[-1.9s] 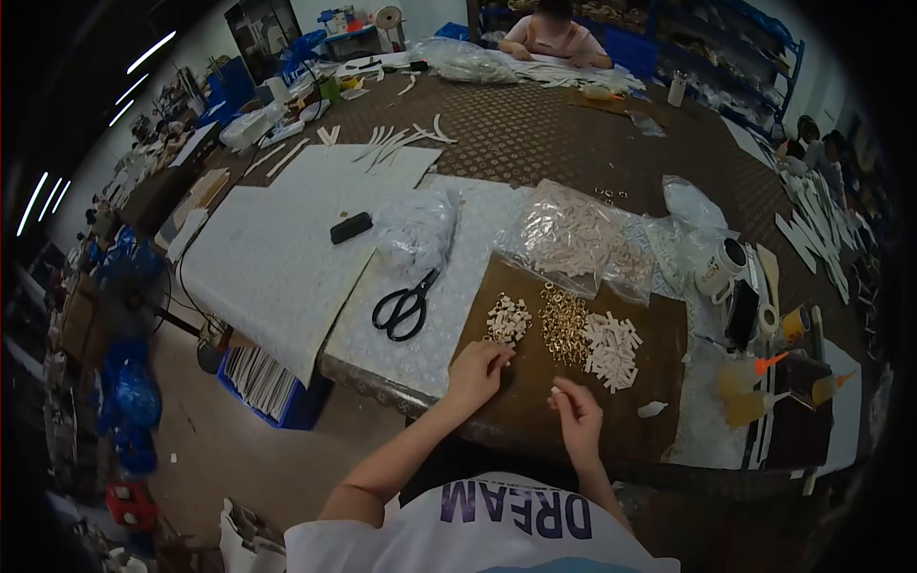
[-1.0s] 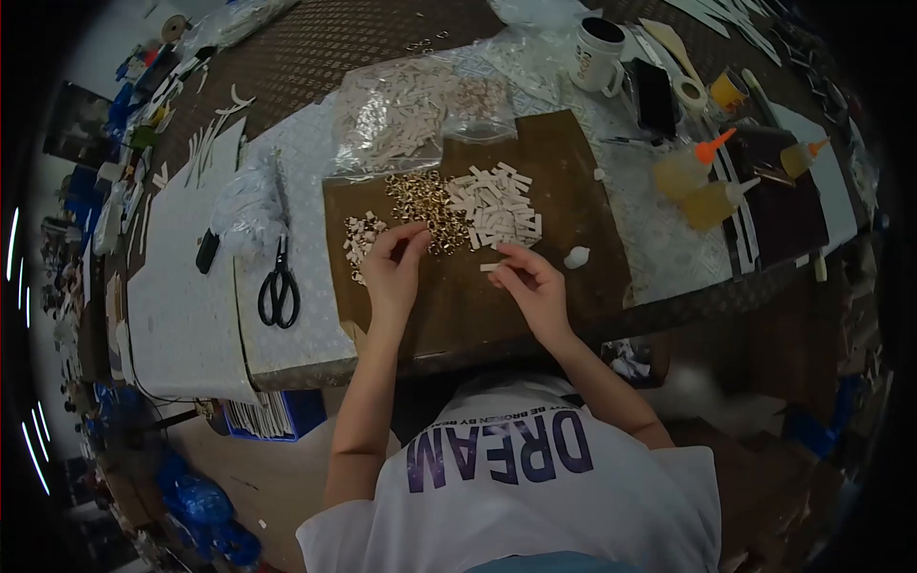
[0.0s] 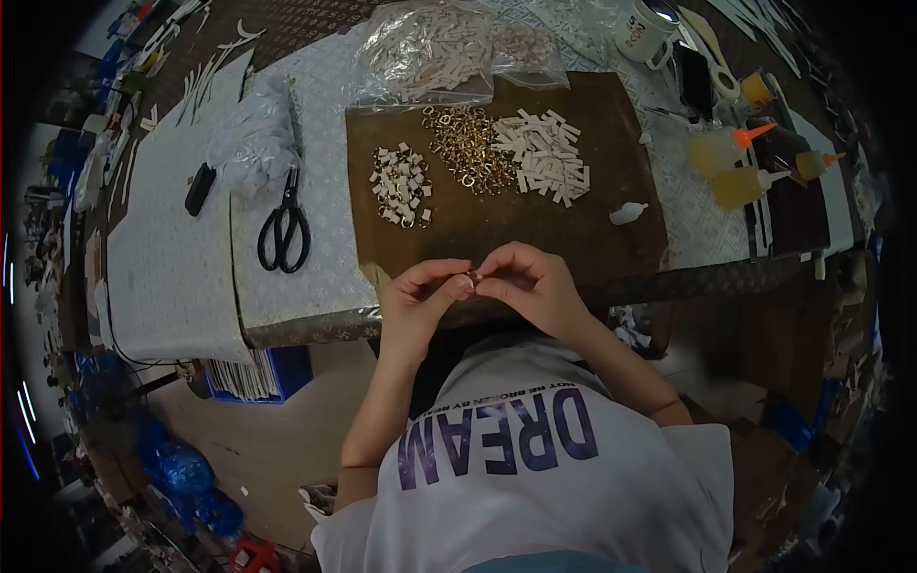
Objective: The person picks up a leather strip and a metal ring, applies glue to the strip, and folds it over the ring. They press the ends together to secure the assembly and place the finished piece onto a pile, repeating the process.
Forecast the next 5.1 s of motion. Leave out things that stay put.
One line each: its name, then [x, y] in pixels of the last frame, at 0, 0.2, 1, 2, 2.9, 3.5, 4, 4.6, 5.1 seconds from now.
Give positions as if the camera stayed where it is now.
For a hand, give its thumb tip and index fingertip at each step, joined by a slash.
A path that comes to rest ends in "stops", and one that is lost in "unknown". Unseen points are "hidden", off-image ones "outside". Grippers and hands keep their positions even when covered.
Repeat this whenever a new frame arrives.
small white glue bottle: [628, 213] [628, 213] [628, 213] [560, 271] [549, 278] [552, 271] [637, 210] stops
short white leather strip: [470, 281] [475, 279] [493, 266] [512, 267] [507, 276] [500, 271] [503, 272] [503, 273] [460, 251]
gold metal ring: [473, 274] [475, 274] [489, 261] [510, 262] [504, 270] [496, 266] [499, 267] [499, 268] hidden
left hand: [462, 281]/[465, 266] [467, 283]/[466, 270] [482, 268]/[482, 253] [500, 269]/[499, 255] [497, 281]/[496, 267] [484, 274]/[487, 260] [492, 272]/[491, 261] [493, 272]/[476, 271] [457, 252]/[434, 273]
right hand: [485, 284]/[486, 276] [486, 288]/[489, 282] [629, 230]/[652, 220] [559, 288]/[562, 253] [554, 293]/[553, 263] [552, 284]/[554, 251] [627, 216]/[635, 193] [625, 214]/[642, 196] [544, 204]/[551, 199]

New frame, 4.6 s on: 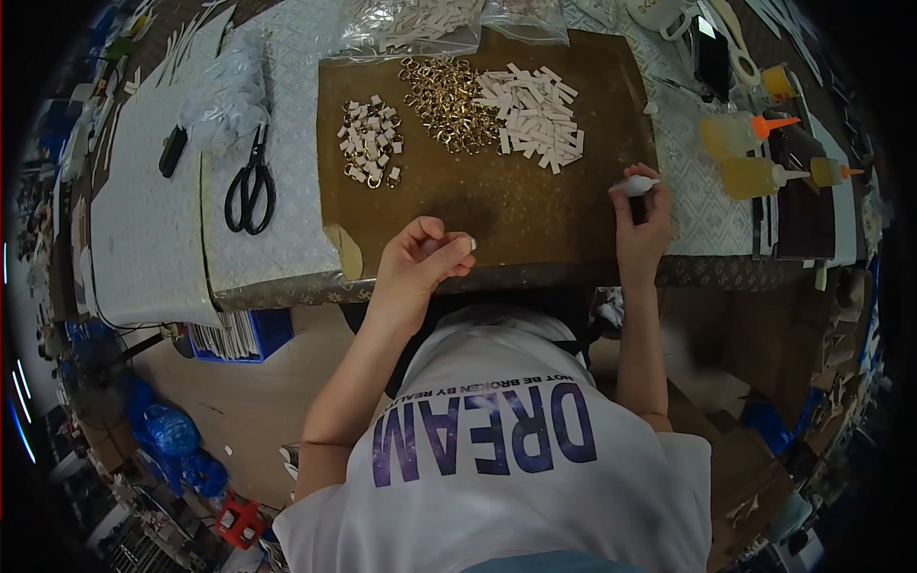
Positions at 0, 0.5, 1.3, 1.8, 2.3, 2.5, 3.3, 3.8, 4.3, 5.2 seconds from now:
short white leather strip: [471, 244] [425, 216] [405, 215] [402, 214] [401, 217] [401, 218] hidden hidden hidden hidden
short white leather strip: hidden hidden [482, 183] [488, 175] [488, 181] [488, 184] hidden hidden [525, 192] [472, 226]
left hand: [460, 242]/[440, 239] [422, 217]/[395, 239] [399, 220]/[369, 246] [394, 219]/[363, 245] [399, 217]/[364, 247] [400, 218]/[368, 248] [442, 246]/[447, 232] [439, 235]/[443, 223] [423, 157]/[424, 145] [450, 232]/[461, 222]
right hand: [620, 188]/[642, 170] [526, 168]/[535, 163] [489, 193]/[496, 188] [495, 191]/[489, 182] [497, 193]/[487, 187] [498, 194]/[487, 189] [464, 243]/[465, 240] [463, 235]/[463, 235] [531, 202]/[527, 189] [482, 229]/[478, 220]

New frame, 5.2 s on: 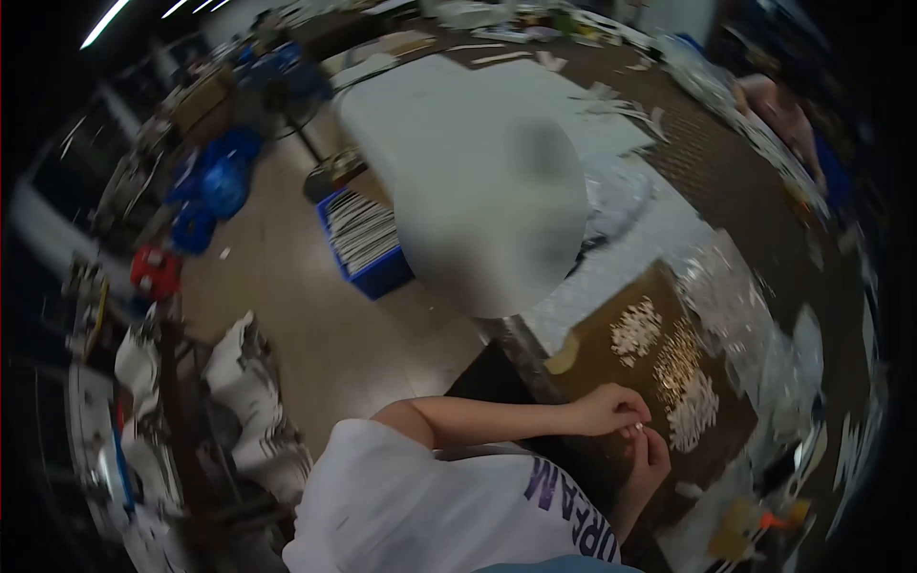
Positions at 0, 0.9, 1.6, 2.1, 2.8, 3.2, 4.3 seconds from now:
small white glue bottle: [689, 490] [689, 490] [689, 490] [689, 490] [689, 490] [690, 492] [662, 462]
short white leather strip: [638, 427] hidden [570, 409] [652, 445] [656, 428] [644, 416] [650, 421]
gold metal ring: hidden hidden hidden [654, 443] [660, 427] [648, 414] [652, 418]
left hand: [637, 419]/[643, 421] [501, 415]/[504, 408] [561, 415]/[566, 408] [645, 444]/[650, 437] [655, 424]/[660, 420] [642, 410]/[647, 405] [648, 415]/[652, 410]
right hand: [640, 433]/[642, 427] [526, 403]/[529, 403] [572, 417]/[574, 414] [652, 458]/[654, 454] [667, 483]/[675, 483] [686, 486]/[710, 497] [661, 469]/[682, 457]

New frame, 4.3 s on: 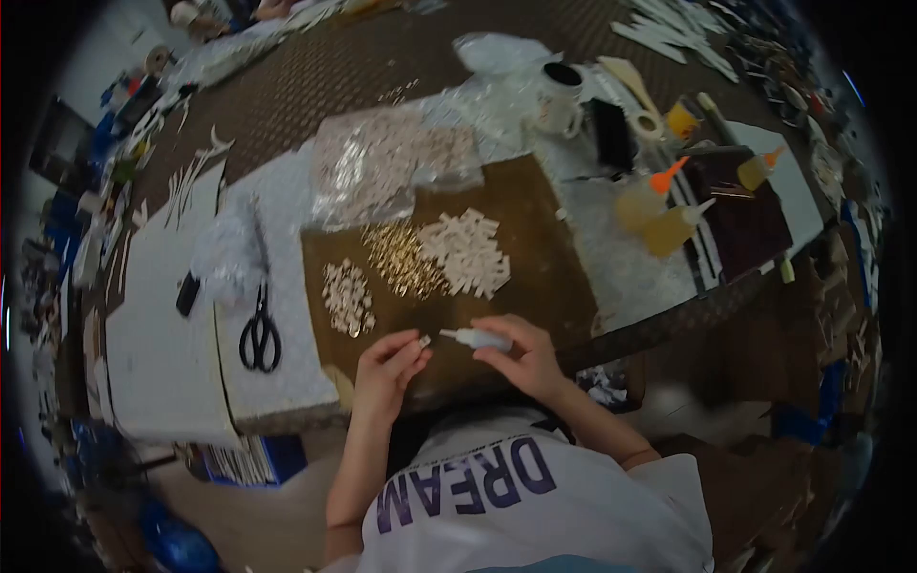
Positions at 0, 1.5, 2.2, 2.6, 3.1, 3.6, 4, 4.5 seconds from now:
small white glue bottle: [481, 340] [463, 358] [527, 294] [551, 282] stops
short white leather strip: [424, 341] [423, 366] [424, 357] [428, 356] [402, 347] [384, 349] hidden hidden
gold metal ring: [421, 338] [421, 362] [419, 354] [424, 353] [393, 348] [379, 349] hidden hidden
left hand: [412, 345]/[414, 334] [416, 367]/[417, 356] [412, 359]/[415, 349] [417, 358]/[419, 349] [401, 347]/[383, 352] [388, 349]/[368, 354] [386, 352]/[375, 356] [380, 366]/[373, 372]
right hand: [480, 355]/[479, 324] [461, 369]/[454, 346] [524, 308]/[523, 283] [542, 288]/[549, 270] [550, 309]/[567, 295] [457, 293]/[454, 288] [448, 292]/[450, 291] [321, 385]/[320, 383]

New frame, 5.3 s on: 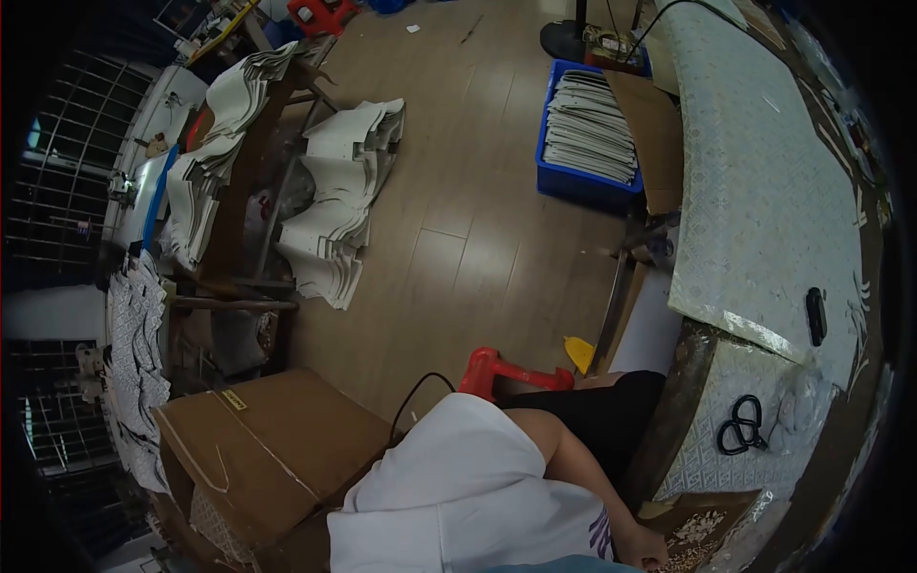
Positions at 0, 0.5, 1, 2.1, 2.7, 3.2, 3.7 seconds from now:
left hand: [647, 570]/[649, 562] [649, 571]/[651, 562] [646, 572]/[648, 563] outside outside outside outside
right hand: [680, 490]/[681, 487] [681, 490]/[683, 487] [683, 495]/[685, 491] outside outside outside outside

